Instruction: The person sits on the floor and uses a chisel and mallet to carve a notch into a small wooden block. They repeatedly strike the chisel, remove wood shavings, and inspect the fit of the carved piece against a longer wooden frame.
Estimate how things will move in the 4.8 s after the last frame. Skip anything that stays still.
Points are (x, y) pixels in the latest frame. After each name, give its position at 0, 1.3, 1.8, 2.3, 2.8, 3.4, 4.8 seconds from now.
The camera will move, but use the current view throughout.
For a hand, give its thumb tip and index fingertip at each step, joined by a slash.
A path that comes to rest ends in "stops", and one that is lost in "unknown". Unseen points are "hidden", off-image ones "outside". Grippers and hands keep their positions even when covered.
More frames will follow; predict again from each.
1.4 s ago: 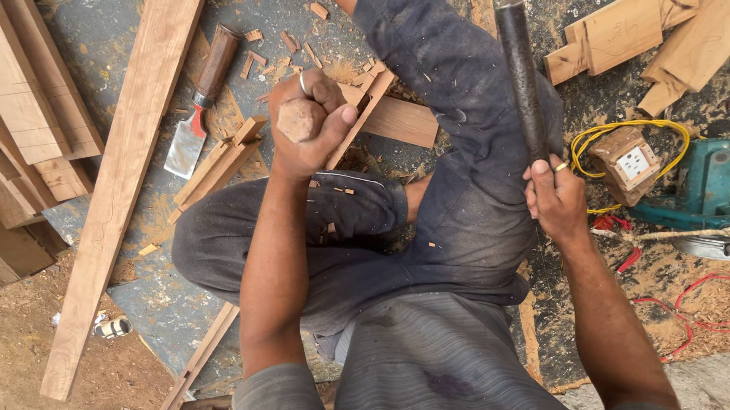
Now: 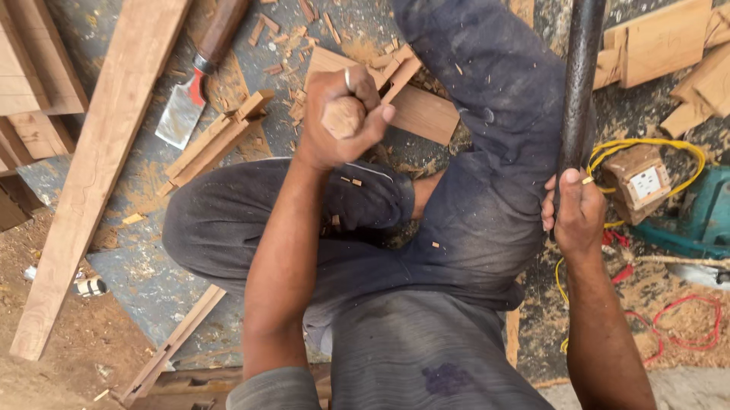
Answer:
narrow chisel with wooden handle: (344, 117) (374, 130) (362, 130) (361, 105) (352, 93) (340, 78) (353, 96)
dark metal striking rod: (578, 91) (433, 135) (431, 136) (443, 145) (414, 121) (462, 125) (464, 147)
left hand: (396, 110)/(362, 119) (425, 127)/(407, 98) (423, 122)/(405, 94) (425, 103)/(408, 73) (437, 92)/(395, 89) (392, 59)/(377, 72) (402, 85)/(379, 85)
right hand: (575, 174)/(552, 190) (505, 252)/(501, 244) (507, 255)/(504, 247) (511, 276)/(505, 258) (483, 218)/(500, 229) (510, 227)/(501, 230) (506, 246)/(494, 243)

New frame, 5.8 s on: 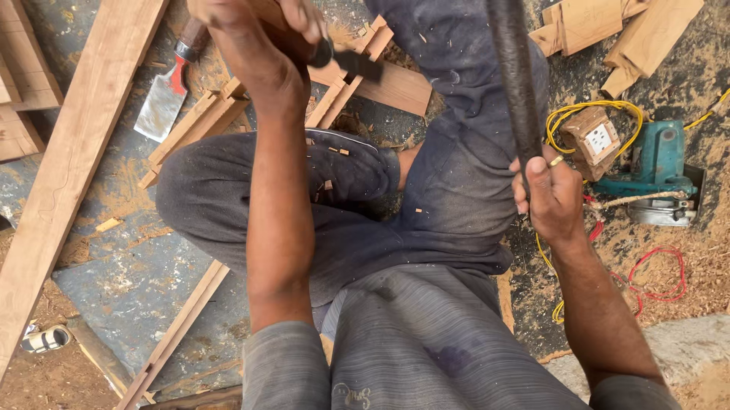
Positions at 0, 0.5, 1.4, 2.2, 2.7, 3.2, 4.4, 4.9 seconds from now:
narrow chisel with wooden handle: (314, 49) (358, 294) (348, 283) stops
dark metal striking rod: (519, 80) (532, 184) hidden hidden hidden hidden hidden hidden
wide wooden block with tenons: (194, 129) (194, 129) outside (356, 27) (353, 33) (351, 38) (382, 55) (384, 45)
left hand: outside (388, 240)/(379, 221) (184, 29)/outside (370, 67)/(340, 27) (353, 79)/(339, 69) (357, 78)/(331, 67) (340, 71)/(324, 49) (343, 75)/(326, 51)
right hand: (538, 156)/(517, 168) (519, 192)/(518, 197) (550, 116)/(550, 108) (501, 52)/(504, 39) unknown

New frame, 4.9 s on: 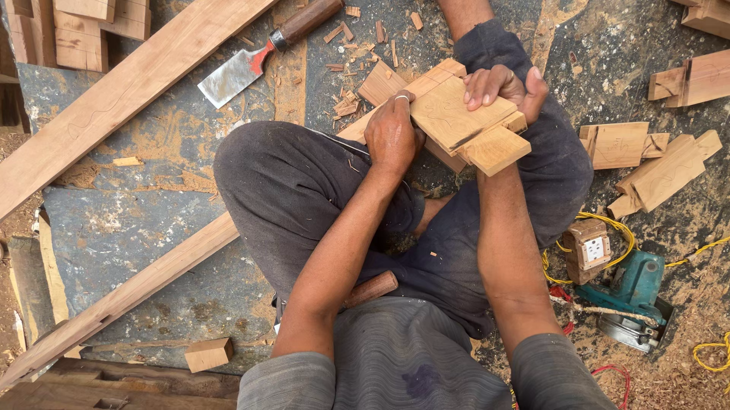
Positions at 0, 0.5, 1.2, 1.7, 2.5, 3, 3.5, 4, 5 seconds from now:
wide wooden block with tenons: (465, 116) (464, 118) (451, 113) (452, 118) (606, 159) (607, 145) (621, 139) (622, 145) (607, 151)
long grooved wooden rail with mortises: (224, 231) (224, 231) (224, 231) (224, 231) (224, 231) (222, 205) (206, 166) (208, 195) (208, 195)
long light wooden plank with mortises: (120, 100) (120, 100) (120, 100) (120, 100) (120, 100) (120, 100) (120, 100) (121, 82) hidden
left hand: (413, 124)/(409, 100) (415, 123)/(410, 101) (412, 124)/(416, 93) (418, 132)/(424, 102) (351, 163)/(345, 145) (224, 199)/(214, 181) (201, 165)/(189, 142) (130, 119)/(75, 72) unknown
right hand: (539, 71)/(492, 102) (554, 77)/(501, 84) (517, 135)/(486, 131) (500, 132)/(475, 126) (595, 209)/(577, 187) (606, 190)/(590, 164) (618, 184)/(606, 155) (623, 189)/(610, 163) (607, 190)/(593, 169)

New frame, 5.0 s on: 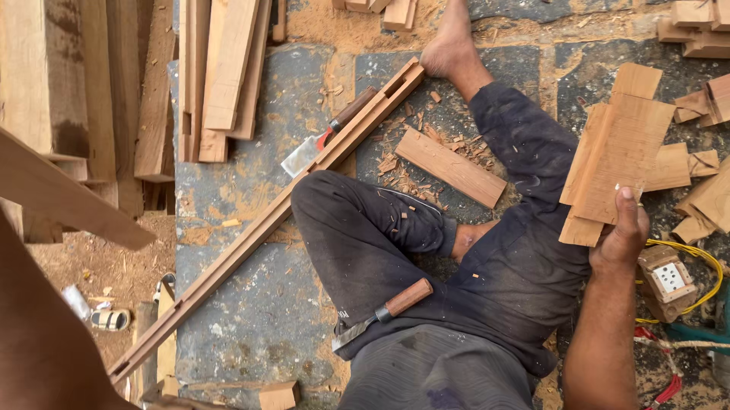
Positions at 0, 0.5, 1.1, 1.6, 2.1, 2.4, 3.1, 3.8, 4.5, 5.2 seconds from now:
wide wooden block with tenons: (616, 156) (606, 176) (712, 143) (674, 150) (631, 156) (627, 156) (647, 151) (419, 142) (398, 170) (315, 161)
long light wooden plank with mortises: hidden hidden (267, 183) (324, 258) (329, 287) (339, 293) (344, 270) (327, 274) (327, 274) (370, 254)
right hand: (626, 190)/(614, 178) (636, 191)/(622, 171) (701, 199)/(666, 154) (661, 194)/(680, 157) (637, 190)/(629, 159) (640, 188)/(628, 159) (665, 180)/(667, 149) (460, 194)/(491, 170) (523, 131)/(557, 90) (559, 135)/(533, 157)

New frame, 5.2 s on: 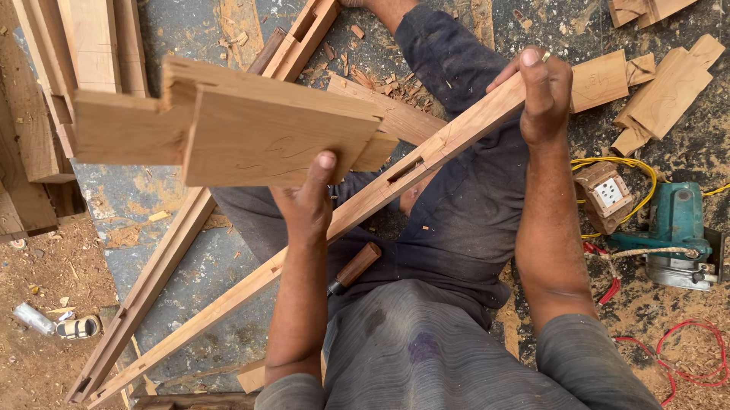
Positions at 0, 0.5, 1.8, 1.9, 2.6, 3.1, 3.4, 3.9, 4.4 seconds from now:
wide wooden block with tenons: (251, 131) (346, 151) (351, 193) (348, 192) (189, 225) (221, 210) (227, 202) (257, 202) (348, 249)
long light wooden plank with mortises: (340, 221) (308, 246) (302, 252) (299, 253) (320, 251) (326, 252) (325, 247) (288, 268) (304, 256)
left hand: (326, 158)/(303, 137) (400, 185)/(391, 166) (400, 204)/(392, 179) (399, 203)/(393, 179) (266, 233)/(231, 212) (306, 226)/(283, 208) (304, 223)/(274, 201) (345, 221)/(328, 203) (367, 227)/(364, 190)
right hand: (531, 56)/(501, 84) (534, 56)/(502, 87) (540, 64)/(503, 89) (536, 65)/(501, 90) (566, 110)/(512, 123) (575, 102)/(514, 119) (556, 95)/(503, 115) (551, 92)/(499, 114) (549, 94)/(499, 117)

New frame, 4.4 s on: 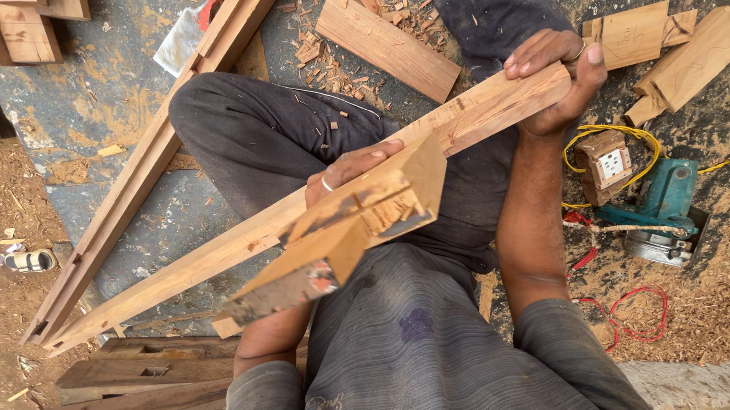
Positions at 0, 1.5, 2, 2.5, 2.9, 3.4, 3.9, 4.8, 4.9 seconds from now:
wide wooden block with tenons: (354, 222) (382, 239) (468, 274) (508, 275) (486, 273) (571, 266) (635, 225) (568, 185) (565, 185)
long light wooden plank with mortises: (291, 214) (309, 205) (298, 219) (301, 223) (301, 219) (302, 223) (304, 220) (312, 210) (313, 211)
left hand: (378, 199)/(378, 153) (395, 180)/(392, 146) (387, 201)/(380, 134) (394, 205)/(389, 137) (396, 203)/(389, 132) (404, 210)/(399, 139) (380, 161)/(362, 153) (406, 140)/(402, 163) (405, 139)/(403, 162)
right hand: (606, 55)/(535, 75) (597, 193)/(520, 142) (594, 312)/(481, 275) (658, 288)/(533, 278) (625, 307)/(516, 280) (727, 235)/(623, 241) outside/(710, 199) (687, 121)/(579, 139) (684, 123)/(578, 139)

